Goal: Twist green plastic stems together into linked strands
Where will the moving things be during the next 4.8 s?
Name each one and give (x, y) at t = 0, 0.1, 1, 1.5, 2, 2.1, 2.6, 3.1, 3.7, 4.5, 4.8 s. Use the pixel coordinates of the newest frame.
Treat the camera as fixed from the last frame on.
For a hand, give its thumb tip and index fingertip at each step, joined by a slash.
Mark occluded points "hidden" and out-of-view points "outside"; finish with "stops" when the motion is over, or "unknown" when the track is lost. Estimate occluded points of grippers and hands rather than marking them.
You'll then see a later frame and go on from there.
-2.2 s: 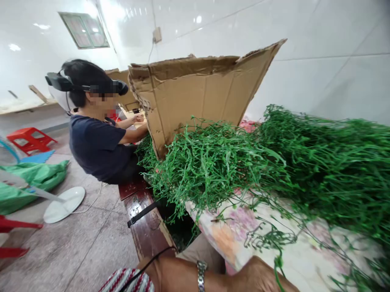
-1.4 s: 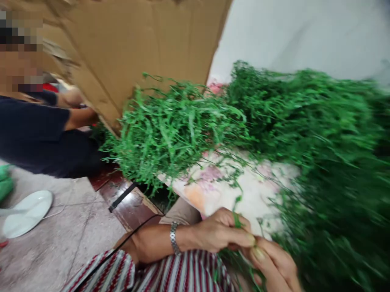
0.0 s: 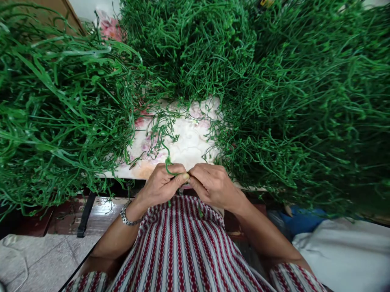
green plastic stem sprig: (174, 171) (172, 173) (174, 166) (178, 176) (176, 166) (174, 169) (171, 165) (177, 164) (175, 166) (177, 165) (185, 170)
left hand: (188, 175)/(180, 186) (188, 175)/(183, 186) (186, 166)/(181, 178) (175, 169)/(176, 178) (185, 168)/(180, 179) (188, 177)/(181, 186) (174, 156)/(178, 159) (178, 152)/(182, 157) (178, 170)/(177, 160) (177, 169)/(176, 172) (182, 176)/(181, 181)
right hand: (189, 177)/(193, 183) (188, 180)/(194, 187) (186, 170)/(186, 170) (191, 186)/(196, 193) (181, 177)/(190, 174) (183, 184)/(193, 186) (277, 136)/(275, 140) unknown

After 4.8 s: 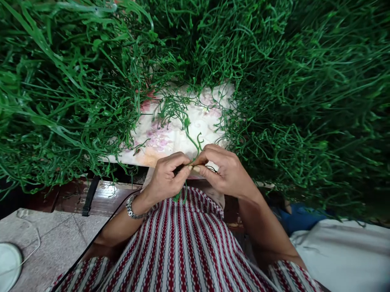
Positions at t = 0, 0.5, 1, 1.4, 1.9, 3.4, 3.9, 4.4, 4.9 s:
green plastic stem sprig: (194, 160) (194, 164) (194, 164) (194, 164) (194, 163) (196, 172) (197, 176) (205, 174) (205, 181)
left hand: (190, 166)/(189, 172) (192, 170)/(189, 171) (194, 170)/(189, 173) (193, 169)/(187, 174) (192, 166)/(185, 171) (192, 180)/(187, 186) (194, 186)/(182, 196) (197, 187)/(192, 191) (189, 179)/(191, 187)
right hand: (195, 167)/(196, 167) (197, 171)/(198, 173) (193, 175)/(196, 173) (193, 173)/(194, 171) (196, 167)/(194, 165) (196, 181)/(194, 181) (195, 188)/(198, 192) (205, 168)/(202, 173) (195, 187)/(204, 189)

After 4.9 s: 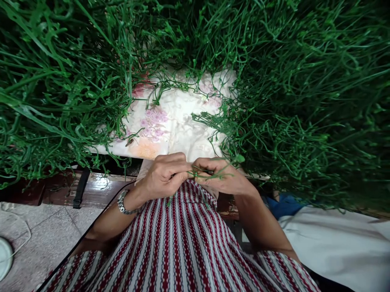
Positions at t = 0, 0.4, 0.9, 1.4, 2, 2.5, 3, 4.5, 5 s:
green plastic stem sprig: (204, 173) (203, 179) (195, 168) (174, 152) (181, 141) (180, 147) (189, 153) (192, 171) (191, 161)
left hand: (188, 170)/(189, 179) (183, 171)/(190, 178) (191, 174)/(183, 182) (179, 152)/(181, 163) (186, 146)/(191, 140) (184, 151)/(188, 148) (183, 161)/(186, 165) (185, 183)/(164, 187) (179, 169)/(180, 168)
right hand: (194, 179)/(202, 181) (193, 183)/(197, 189) (189, 184)/(201, 189) (199, 181)/(195, 186) (180, 162)/(179, 148) (188, 159)/(186, 155) (190, 164)/(187, 164) (183, 181)/(193, 185) (185, 161)/(186, 166)

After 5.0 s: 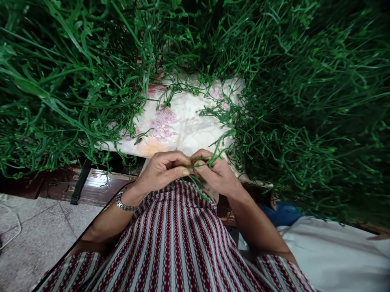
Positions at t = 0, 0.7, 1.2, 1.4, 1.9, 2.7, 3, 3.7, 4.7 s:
green plastic stem sprig: (201, 165) (193, 155) (190, 159) (185, 157) (183, 146) (181, 134) (187, 131) (183, 145) (169, 139)
small green plastic stem piece: hidden hidden hidden hidden (207, 167) (202, 204) (291, 186) hidden hidden
left hand: (190, 172)/(190, 171) (188, 160)/(188, 160) (185, 164)/(183, 167) (187, 162)/(183, 165) (183, 154)/(179, 155) (180, 140)/(173, 145) (193, 150)/(187, 151) (180, 163)/(177, 167) (178, 144)/(181, 131)
right hand: (196, 165)/(195, 169) (184, 171)/(190, 173) (183, 175)/(192, 182) (185, 178)/(194, 186) (199, 167)/(194, 172) (183, 185)/(183, 194) (262, 161)/(260, 158) (363, 166)/(358, 147) (184, 150)/(188, 142)

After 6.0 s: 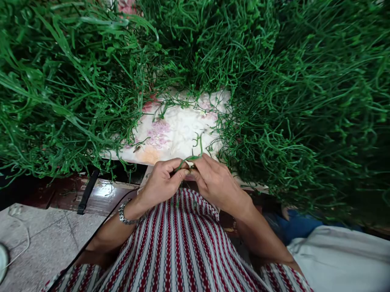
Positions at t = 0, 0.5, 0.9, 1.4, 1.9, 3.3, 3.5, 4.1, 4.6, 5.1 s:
green plastic stem sprig: (186, 161) (182, 179) (174, 158) (177, 164) (179, 177) (170, 176) (164, 161) (165, 156) (160, 162) (160, 161)
small bunch of green plastic stem pieces: hidden hidden hidden hidden hidden (199, 205) (194, 173) (184, 171) (187, 176) (184, 179)
left hand: (188, 170)/(188, 177) (183, 184)/(180, 192) (181, 168)/(180, 170) (180, 176)/(174, 182) (177, 188)/(169, 194) (171, 186)/(167, 191) (168, 168)/(173, 169) (177, 165)/(174, 164) (171, 163)/(171, 165) (170, 166)/(170, 171)
right hand: (193, 169)/(190, 170) (193, 190)/(194, 201) (173, 178)/(183, 175) (180, 178)/(179, 179) (181, 188)/(181, 187) (189, 202)/(194, 208) (190, 176)/(186, 184) (171, 177)/(178, 174) (175, 177)/(177, 180) (175, 183)/(175, 187)

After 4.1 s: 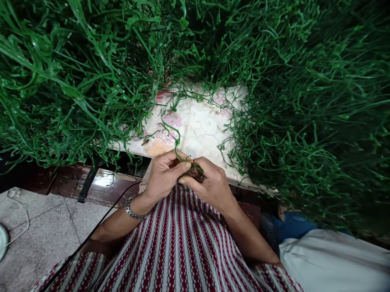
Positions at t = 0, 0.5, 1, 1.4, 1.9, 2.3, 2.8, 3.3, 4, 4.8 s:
green plastic stem sprig: (178, 152) (174, 159) (174, 159) (175, 160) (179, 161) (172, 153) (179, 145) (183, 141) (182, 145) (200, 152)
small bunch of green plastic stem pieces: (197, 170) (201, 176) (199, 179) (202, 179) (203, 181) (198, 170) (201, 165) (204, 160) (218, 165) (213, 163)
left hand: (192, 164)/(189, 162) (187, 161)/(187, 164) (188, 165)/(186, 171) (190, 167)/(188, 173) (187, 170)/(187, 174) (185, 158)/(184, 160) (192, 151)/(191, 154) (198, 146)/(195, 149) (195, 144)/(189, 151) (195, 141)/(198, 134)
right hand: (184, 176)/(190, 172) (189, 176)/(190, 180) (190, 183)/(187, 186) (194, 182)/(191, 185) (196, 186)/(195, 190) (191, 169)/(189, 171) (190, 168)/(194, 171) (197, 158)/(197, 165) (212, 167)/(207, 174) (198, 161)/(198, 161)

